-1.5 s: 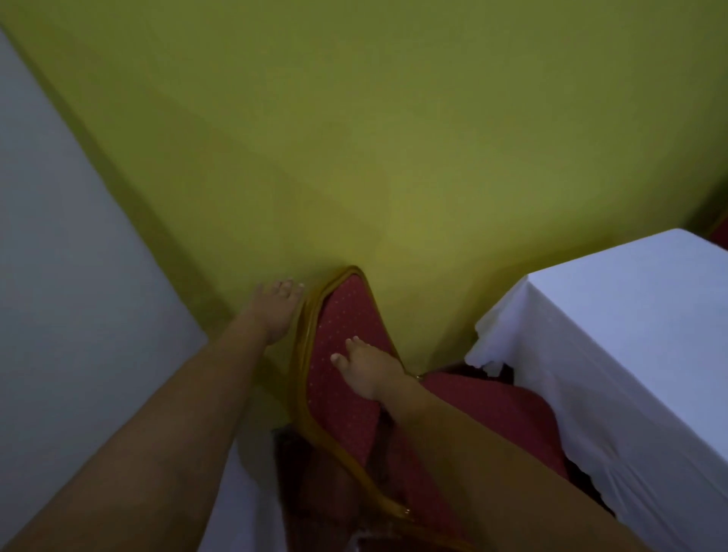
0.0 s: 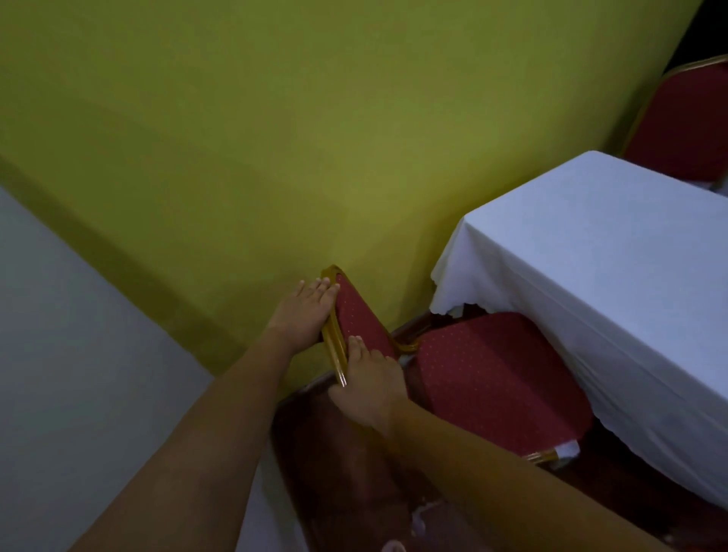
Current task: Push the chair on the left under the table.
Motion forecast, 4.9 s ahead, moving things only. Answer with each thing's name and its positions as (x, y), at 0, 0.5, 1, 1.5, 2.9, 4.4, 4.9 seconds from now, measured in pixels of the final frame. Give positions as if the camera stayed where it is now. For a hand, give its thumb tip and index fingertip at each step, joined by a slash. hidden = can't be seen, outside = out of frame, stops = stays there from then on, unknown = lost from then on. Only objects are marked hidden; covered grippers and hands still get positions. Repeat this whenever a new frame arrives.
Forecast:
red padded chair with gold frame: (444, 376) (530, 424) (549, 412) (510, 357) (499, 335) (633, 460) (633, 460)
left hand: (328, 324)/(335, 277) (416, 394)/(420, 327) (449, 396)/(450, 316) (466, 354)/(456, 289) (496, 308)/(484, 266) outside unknown
right hand: (332, 383)/(353, 330) (449, 467)/(455, 400) (483, 439)/(510, 398) (496, 383)/(519, 353) (529, 333)/(555, 318) unknown

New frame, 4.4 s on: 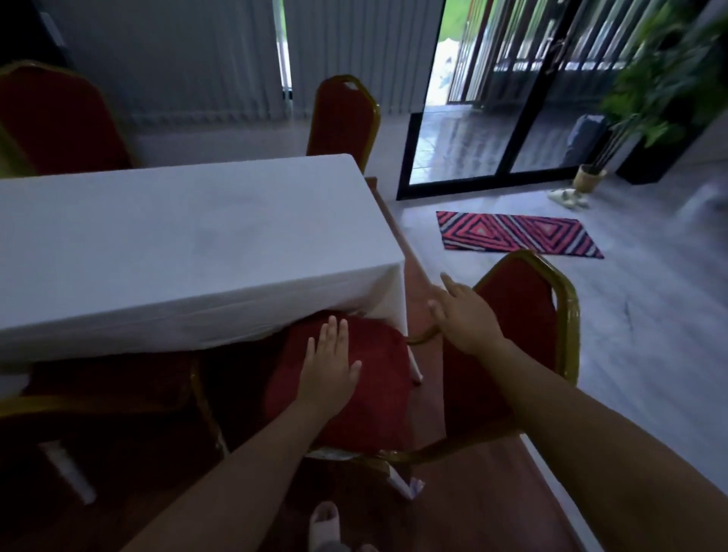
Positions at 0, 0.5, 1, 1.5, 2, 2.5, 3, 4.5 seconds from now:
red padded chair with gold frame: (415, 376) (415, 376) (432, 365) (387, 370) (373, 378) (364, 385) (340, 379) (262, 370)
left hand: (357, 363)/(340, 325) (560, 349)/(527, 313) (581, 368)/(560, 313) (519, 394)/(498, 335) (501, 359)/(459, 332) (436, 394)/(397, 370) (379, 392)/(350, 365) (209, 330)/(200, 327)
right hand: (432, 304)/(438, 292) (563, 279)/(558, 265) (557, 266)/(531, 254) (524, 288)/(502, 294) (493, 300)/(470, 307) (482, 340)/(456, 342) (440, 347)/(411, 338) (287, 320)/(284, 317)

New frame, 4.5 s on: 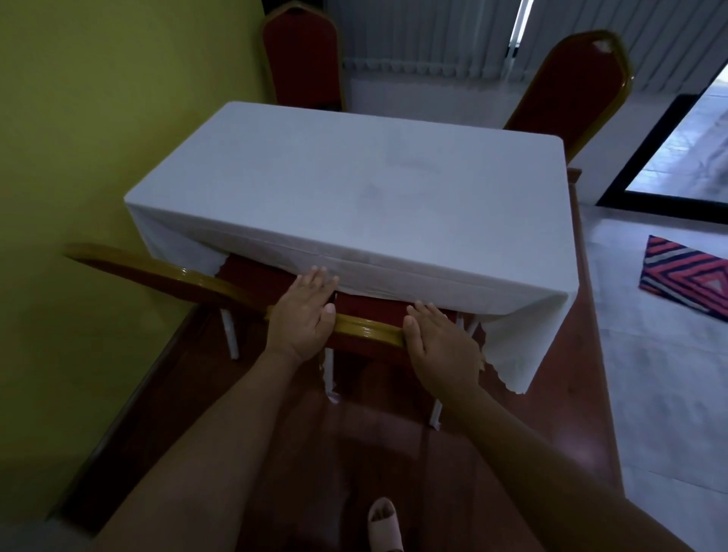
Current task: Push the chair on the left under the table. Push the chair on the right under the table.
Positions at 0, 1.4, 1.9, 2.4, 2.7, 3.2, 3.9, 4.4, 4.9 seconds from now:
red padded chair with gold frame: (370, 336) (383, 327) stops
left hand: (333, 293)/(330, 283) (553, 333)/(526, 302) (640, 242)/(621, 220) (650, 183)/(636, 173) (675, 135)/(658, 126) (671, 65)/(655, 58) (571, 32)/(556, 31) (516, 38)/(500, 41) (456, 39)/(442, 44)
right hand: (406, 316)/(406, 307) (635, 368)/(632, 335) (689, 260)/(692, 243) (704, 184)/(705, 178) (722, 141)/(721, 135) (699, 79)/(696, 77) (595, 33)/(588, 35) (531, 29)/(521, 33) (461, 28)/(449, 30)

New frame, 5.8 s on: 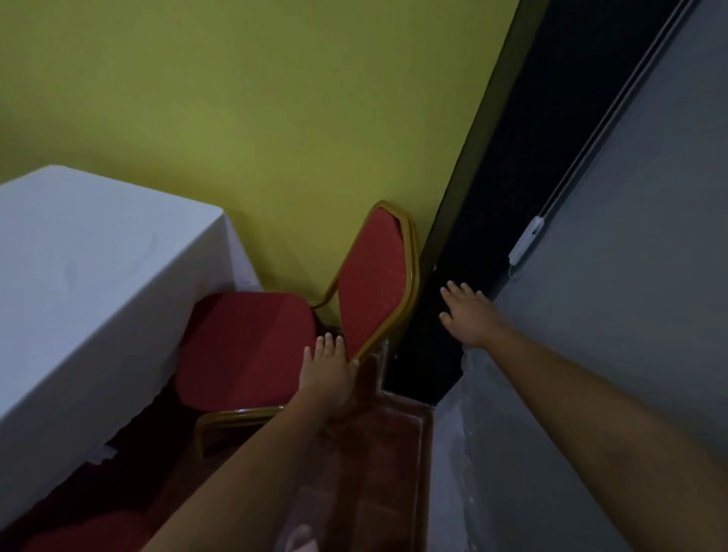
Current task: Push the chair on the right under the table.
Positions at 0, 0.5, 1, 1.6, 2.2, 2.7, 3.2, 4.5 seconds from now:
red padded chair with gold frame: (296, 336) (296, 336) (311, 329) (298, 339) (259, 352) (262, 342) (223, 361) (259, 372)
left hand: (354, 355)/(337, 332) (411, 297)/(390, 275) (419, 293)/(397, 257) (388, 339)/(362, 295) (318, 390)/(276, 362) (343, 324)/(294, 315) (274, 344)/(207, 350) (349, 344)/(296, 357)
right hand: (441, 312)/(443, 286) (433, 246)/(417, 217) (408, 241)/(398, 207) (391, 274)/(385, 237) (353, 311)/(342, 277) (343, 270)/(327, 261) (295, 286)/(279, 279) (357, 290)/(334, 288)

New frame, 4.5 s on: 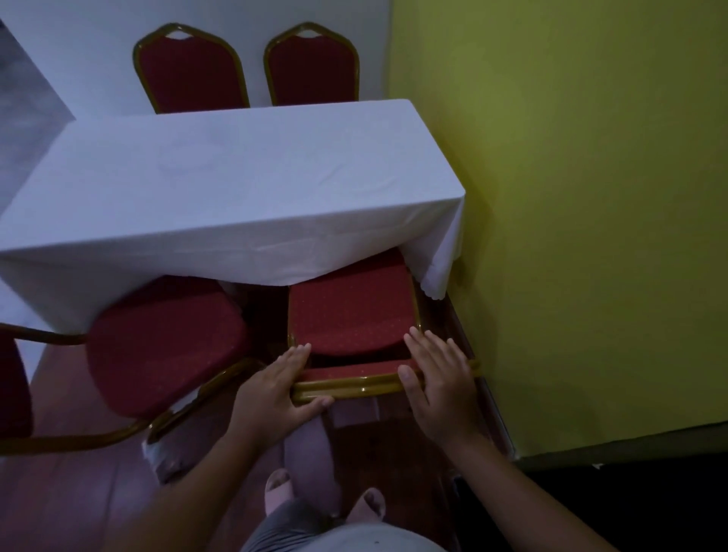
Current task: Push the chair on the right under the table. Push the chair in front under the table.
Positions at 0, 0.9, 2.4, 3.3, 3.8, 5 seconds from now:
red padded chair with gold frame: (355, 336) (373, 334) (337, 332) (341, 299) (345, 294) (356, 299)
left hand: (332, 389)/(310, 347) (389, 403)/(371, 353) (304, 372)/(290, 352) (298, 291)/(292, 280) (306, 291)/(298, 271) outside
right hand: (405, 358)/(405, 334) (484, 337)/(461, 322) (391, 333)/(381, 321) (380, 258)/(373, 254) (389, 255)/(382, 252) (42, 303)/(76, 280)

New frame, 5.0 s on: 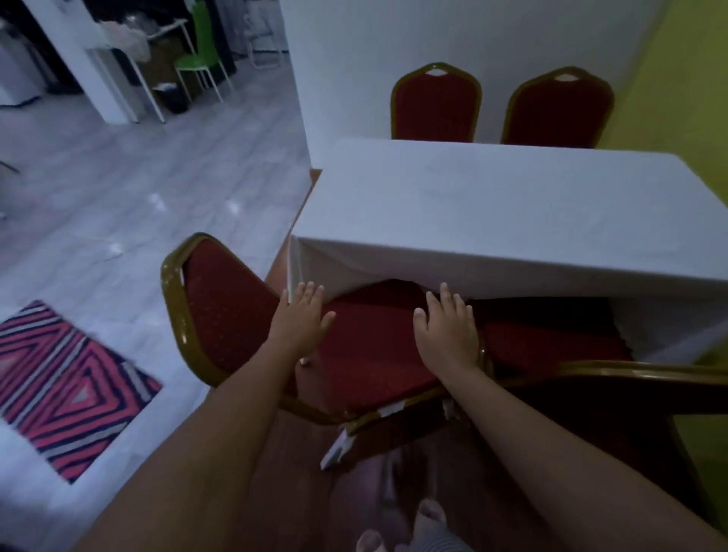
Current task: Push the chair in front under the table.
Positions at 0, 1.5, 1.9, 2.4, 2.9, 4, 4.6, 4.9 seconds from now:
red padded chair with gold frame: (318, 347) (360, 344) (361, 342) (364, 343) (366, 366) (387, 373) (405, 358) (417, 348)
left hand: (332, 310)/(318, 282) (188, 270)/(203, 236) (169, 276)/(202, 240) (165, 254)/(209, 248) (149, 289)/(185, 280) (191, 313)/(222, 329) (247, 320)/(285, 321) (290, 309)/(316, 308)
right hand: (419, 308)/(430, 291) (153, 285)/(196, 269) (159, 279)/(205, 280) (172, 280)/(212, 296) (176, 321)/(217, 333) (238, 357)/(265, 352) (327, 350)/(345, 348) (369, 329)/(381, 326)

